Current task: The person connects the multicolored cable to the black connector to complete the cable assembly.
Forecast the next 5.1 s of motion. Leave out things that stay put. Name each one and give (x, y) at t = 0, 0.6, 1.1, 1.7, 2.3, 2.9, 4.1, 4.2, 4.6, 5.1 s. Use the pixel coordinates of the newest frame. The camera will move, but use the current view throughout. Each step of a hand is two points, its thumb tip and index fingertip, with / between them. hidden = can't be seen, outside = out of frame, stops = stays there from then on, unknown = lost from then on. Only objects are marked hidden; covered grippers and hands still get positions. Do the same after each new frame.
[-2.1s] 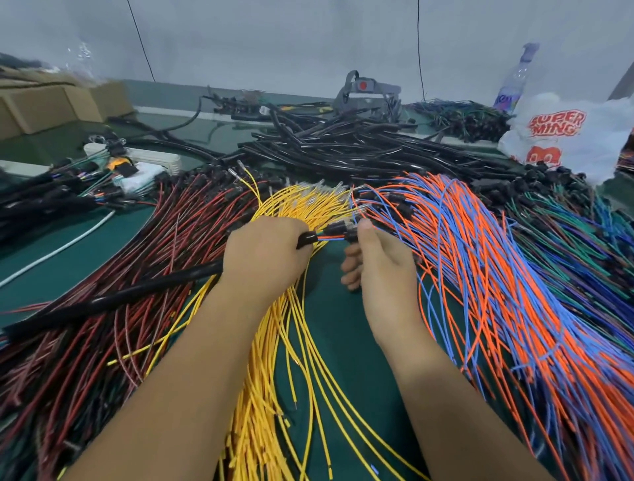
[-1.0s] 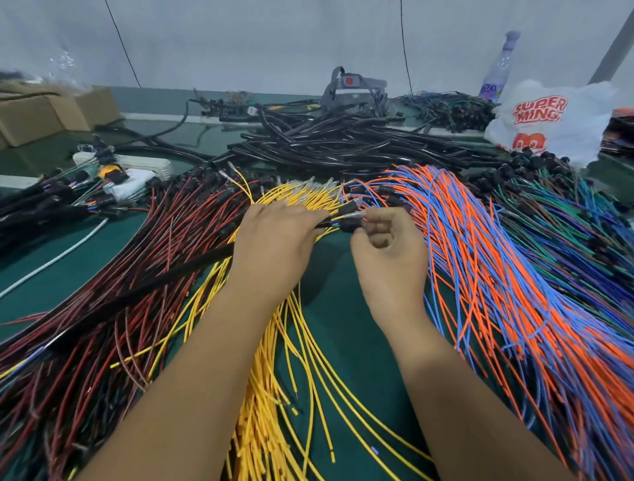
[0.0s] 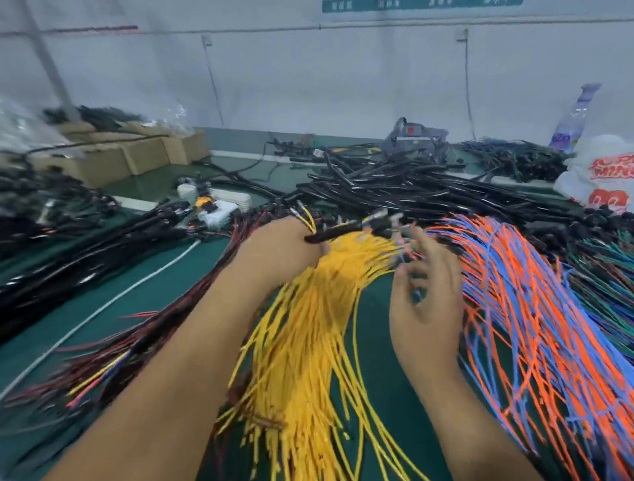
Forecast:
black sleeved cable harness: (253, 273) outside (41, 295) hidden hidden hidden hidden hidden hidden hidden
multicolored wire bundle with connectors: hidden hidden hidden hidden hidden hidden (254, 283) (283, 318) (363, 315) (397, 386)
left hand: (329, 244)/(307, 262) (108, 142)/(114, 143) (139, 262)/(124, 234) (336, 219)/(343, 224) (271, 234)/(266, 227) (257, 240)/(227, 239) (357, 251)/(356, 251) (396, 278)/(402, 269) (346, 261)/(327, 286) (344, 241)/(339, 241)
right hand: (405, 268)/(411, 230) (268, 325)/(260, 303) (266, 327)/(256, 306) (383, 286)/(369, 285) (365, 289)/(353, 296) (363, 286)/(351, 296) (381, 261)/(357, 267) (402, 265)/(380, 273) (438, 278)/(433, 285) (424, 270)/(411, 273)

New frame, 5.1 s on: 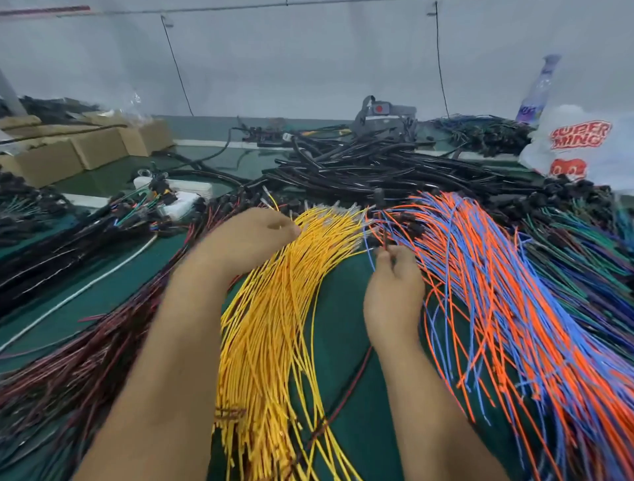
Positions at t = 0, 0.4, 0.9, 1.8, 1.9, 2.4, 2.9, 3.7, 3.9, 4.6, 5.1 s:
multicolored wire bundle with connectors: (362, 367) (363, 359) (367, 334) (350, 345) (349, 347) (320, 254) (325, 258) (301, 322) (300, 325) (303, 322) (306, 321)
left hand: (301, 226)/(298, 227) (275, 241)/(275, 232) (352, 259)/(356, 254) (325, 227)/(351, 226) (323, 228)/(352, 234) (228, 211)/(240, 216) (235, 218)/(254, 220) (319, 240)/(337, 252) (319, 238)/(337, 248) (297, 232)/(319, 231) (347, 259)/(358, 279)
right hand: (385, 250)/(372, 253) (370, 250)/(363, 257) (384, 250)/(376, 246) (336, 255)/(324, 257) (333, 257)/(324, 261) (342, 242)/(335, 256) (381, 244)/(379, 255) (360, 273)/(384, 245) (371, 271)/(382, 271) (308, 289)/(337, 311) (380, 237)/(373, 258)

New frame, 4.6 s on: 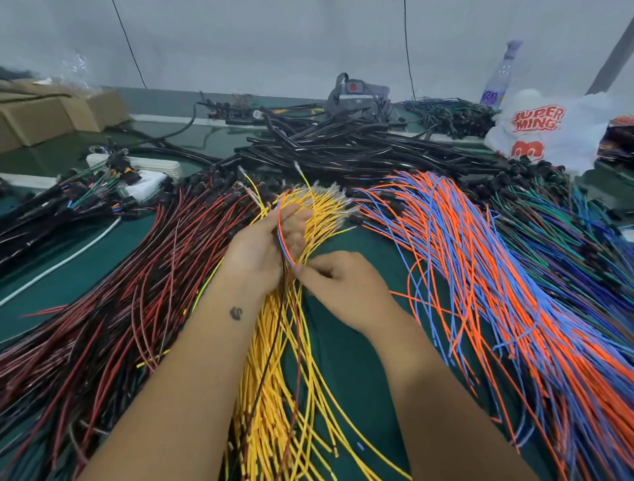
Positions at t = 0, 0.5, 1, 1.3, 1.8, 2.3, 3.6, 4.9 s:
multicolored wire bundle with connectors: (289, 303) (293, 301) (289, 300) (288, 304) (282, 288) (298, 251) (307, 316) (307, 320)
left hand: (278, 211)/(302, 209) (332, 237)/(345, 256) (340, 240)/(351, 263) (337, 239)/(346, 261) (248, 178)/(264, 189) (203, 195)/(222, 200) (338, 223)/(343, 245) (337, 221)/(343, 247)
right hand: (293, 268)/(324, 290) (365, 214)/(360, 234) (344, 233)/(343, 253) (337, 230)/(344, 252) (267, 276)/(278, 231) (369, 248)/(370, 249) (526, 219)/(523, 229) outside/(631, 171)

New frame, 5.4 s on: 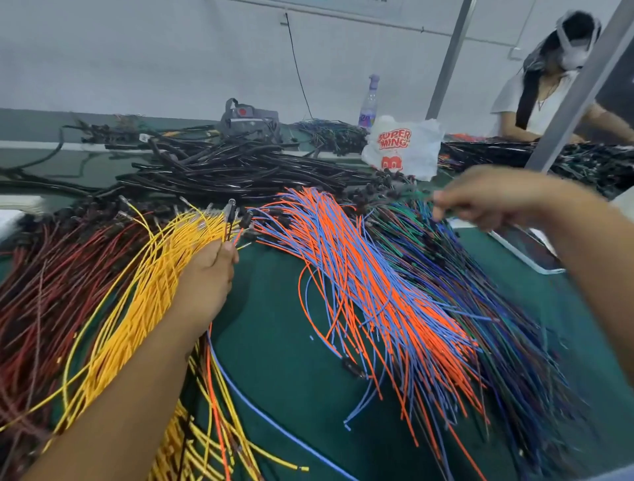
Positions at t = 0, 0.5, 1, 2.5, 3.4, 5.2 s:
multicolored wire bundle with connectors: (208, 342) (216, 337) (218, 338) (267, 246) (308, 232) hidden
left hand: (227, 240)/(235, 264) (211, 240)/(224, 255) (196, 239)/(211, 250) (261, 248)/(271, 268) (217, 278)/(219, 295) (248, 199)/(250, 197)
right hand: (429, 195)/(434, 218) (293, 164)/(282, 169) (244, 255)/(223, 256) (318, 167)/(312, 195) (230, 261)/(223, 279) unknown

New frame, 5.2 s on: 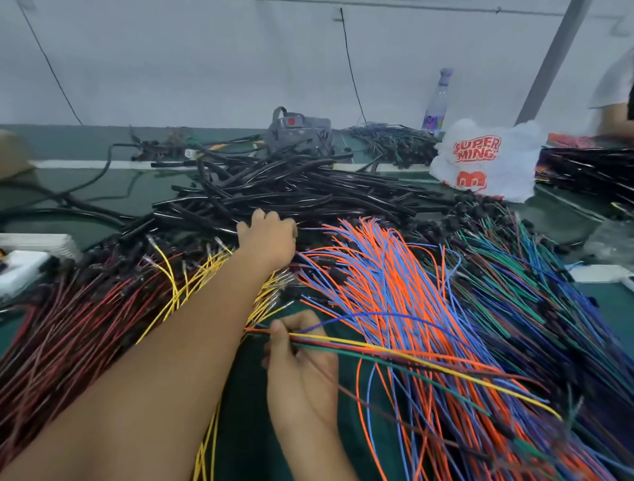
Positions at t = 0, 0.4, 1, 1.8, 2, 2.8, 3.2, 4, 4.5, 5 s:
multicolored wire bundle with connectors: hidden (411, 351) (430, 352) (427, 352) (419, 351) (416, 370) (415, 374) (415, 372) (413, 375) (412, 389)
black sleeve tube: hidden (281, 178) (108, 394) (98, 408) (91, 412) (90, 405) (94, 404) (111, 396) (104, 401) (107, 401)
left hand: (292, 234)/(294, 230) (279, 185)/(277, 169) (240, 330)/(240, 328) (235, 344)/(238, 342) (237, 347)/(231, 342) (228, 341)/(227, 330) (233, 341)/(232, 336) (235, 329)/(226, 350) (212, 314)/(221, 340) (238, 331)/(233, 343)

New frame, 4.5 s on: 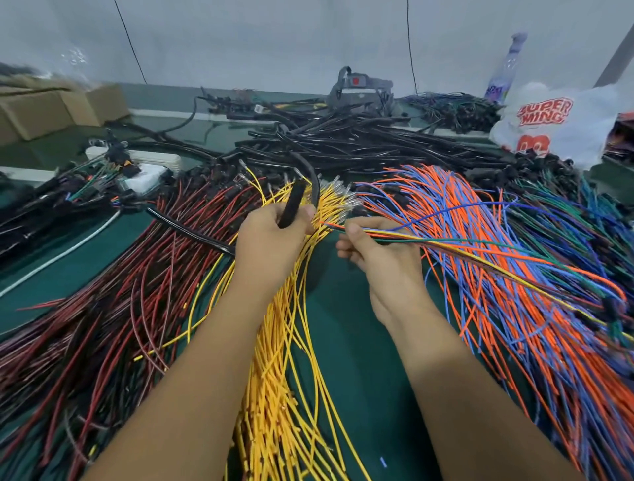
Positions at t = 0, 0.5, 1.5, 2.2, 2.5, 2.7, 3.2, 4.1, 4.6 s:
multicolored wire bundle with connectors: (471, 256) (469, 264) (466, 273) (459, 268) (464, 270) (464, 272) (466, 282) (472, 283) (481, 285)
black sleeve tube: (232, 251) (238, 246) (238, 236) (224, 233) (211, 244) (208, 249) (216, 270) (259, 246) (243, 241)
left hand: (310, 201)/(312, 225) (330, 214)/(326, 221) (316, 209)/(324, 215) (317, 194)/(327, 177) (297, 226)/(311, 219) (299, 212)/(296, 208) (315, 231)/(311, 226) (292, 249)/(250, 255) (317, 227)/(319, 223)
right hand: (348, 226)/(346, 226) (344, 227)/(340, 225) (344, 226)/(345, 225) (351, 220)/(349, 221) (355, 223)/(353, 223) (350, 225)/(349, 225) (347, 216)/(352, 216) (354, 219)/(360, 214) (360, 218)/(367, 214)

